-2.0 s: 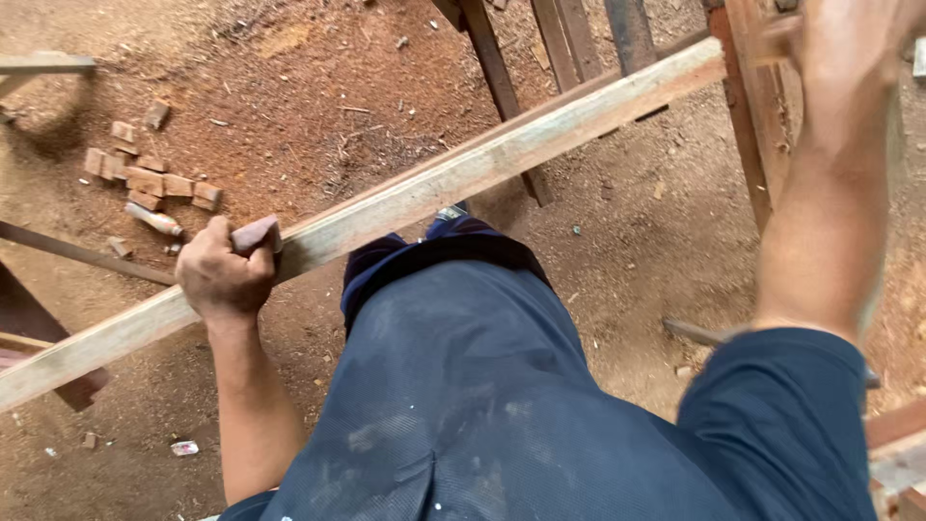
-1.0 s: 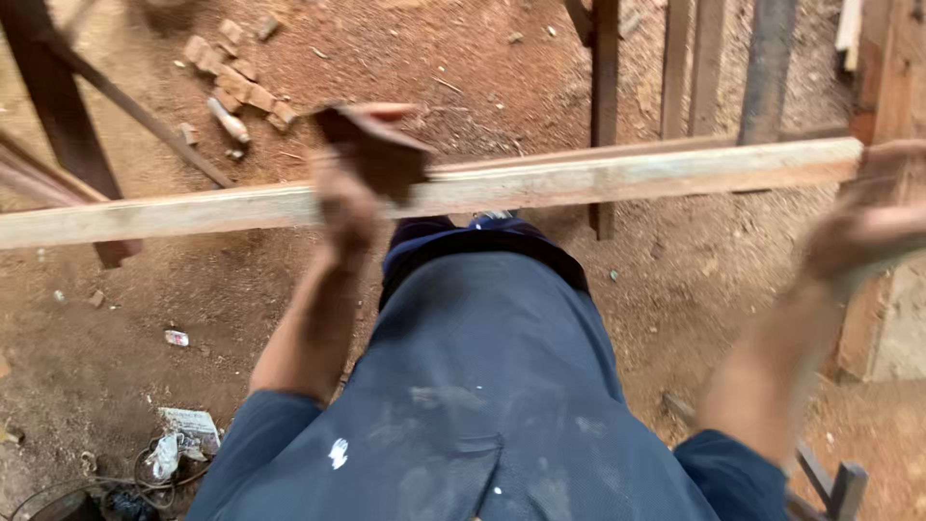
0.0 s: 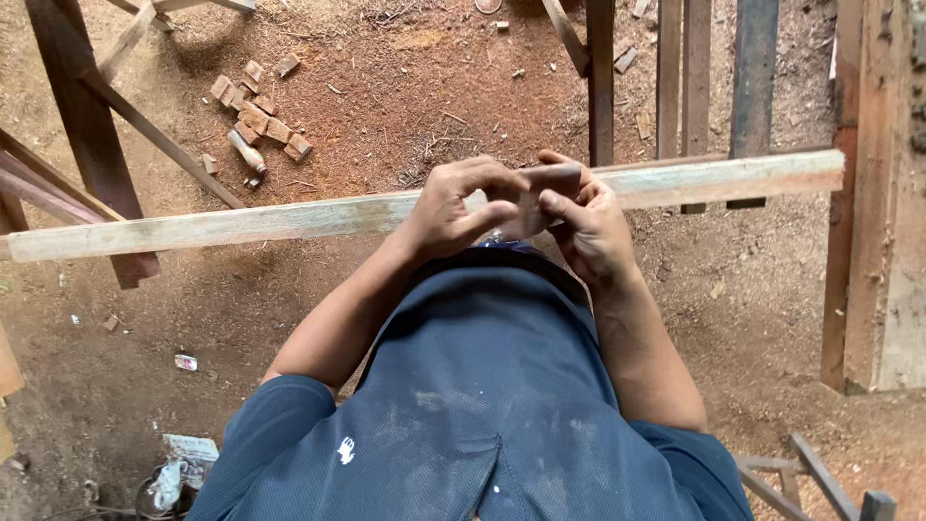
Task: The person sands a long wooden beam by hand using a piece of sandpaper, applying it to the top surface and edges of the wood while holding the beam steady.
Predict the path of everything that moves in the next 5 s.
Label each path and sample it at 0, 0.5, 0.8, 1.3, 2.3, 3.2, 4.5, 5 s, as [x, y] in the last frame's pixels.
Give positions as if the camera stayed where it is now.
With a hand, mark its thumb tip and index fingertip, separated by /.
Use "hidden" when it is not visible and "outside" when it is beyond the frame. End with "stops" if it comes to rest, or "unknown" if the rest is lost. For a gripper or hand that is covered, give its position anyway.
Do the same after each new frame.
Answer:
long pale wooden beam: [427, 208] [427, 208] [427, 208] [411, 186] [410, 207] [526, 233] [552, 221] [551, 218]
piece of reddish-brown sandpaper: [541, 195] [555, 170] [584, 180] [499, 183] [536, 199] [918, 205] [904, 186] [829, 211]
left hand: [512, 205]/[520, 188] [509, 208]/[515, 195] [537, 234]/[561, 217] [475, 223]/[458, 143] [463, 193]/[465, 161] [742, 195]/[755, 170] [746, 210]/[748, 175] [759, 193]/[766, 175]
right hand: [544, 190]/[538, 153] [577, 177]/[598, 134] [587, 201]/[588, 168] [528, 188]/[511, 170] [557, 208]/[533, 185] [918, 205]/[924, 173] [898, 194]/[922, 165] [877, 221]/[876, 185]

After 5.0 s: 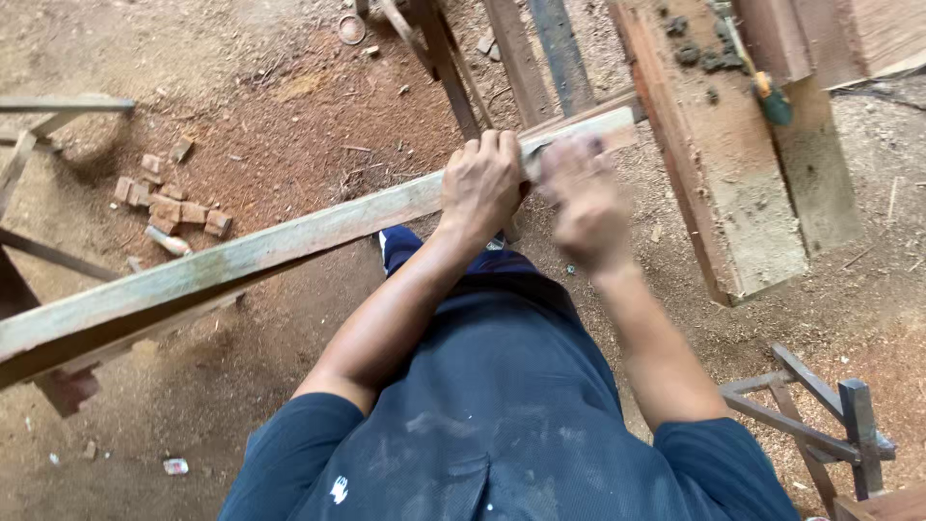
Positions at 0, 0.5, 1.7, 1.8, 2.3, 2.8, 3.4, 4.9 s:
long pale wooden beam: [275, 246] [289, 233] [199, 276] [203, 272] [249, 267] [277, 255] [258, 264] [339, 219]
piece of reddish-brown sandpaper: [557, 156] [520, 146] [423, 149] [297, 254] [476, 147] [372, 210] [366, 201] [248, 282]
left hand: [510, 158]/[504, 142] [497, 167]/[487, 89] [271, 258]/[223, 241] [262, 257]/[220, 244] [162, 345]/[99, 303] [166, 305]/[158, 290] [192, 312]/[161, 300] [255, 300]/[239, 274]
right hand: [592, 153]/[579, 124] [522, 158]/[523, 120] [417, 179]/[392, 148] [322, 271]/[284, 253] [458, 154]/[452, 131] [355, 229]/[326, 205] [361, 217]/[351, 186] [293, 184]/[326, 199]

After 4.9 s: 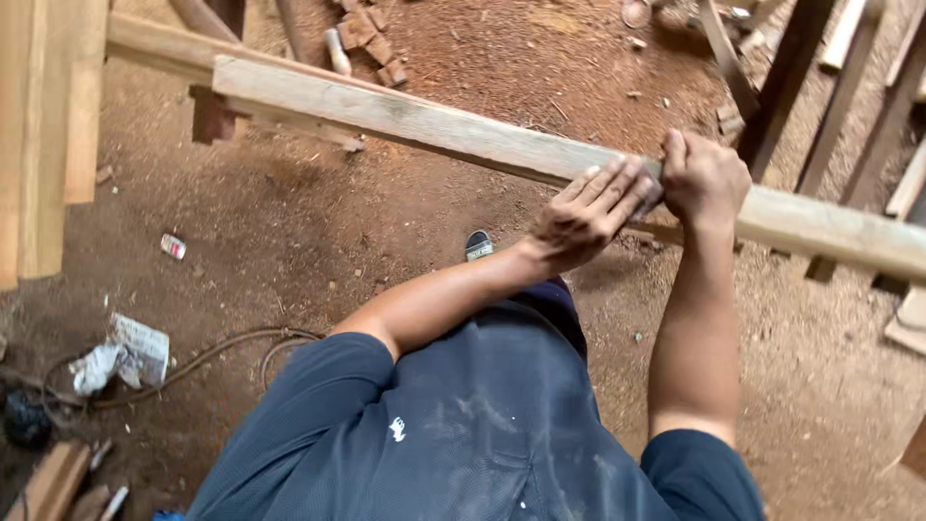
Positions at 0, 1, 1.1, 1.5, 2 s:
long pale wooden beam: [673, 190] [718, 176] [718, 173] [736, 169] [744, 159]
right hand: [679, 133]/[673, 164] [675, 181]/[714, 158] [678, 188]/[713, 149] [692, 185]/[722, 137] [706, 182]/[737, 135]

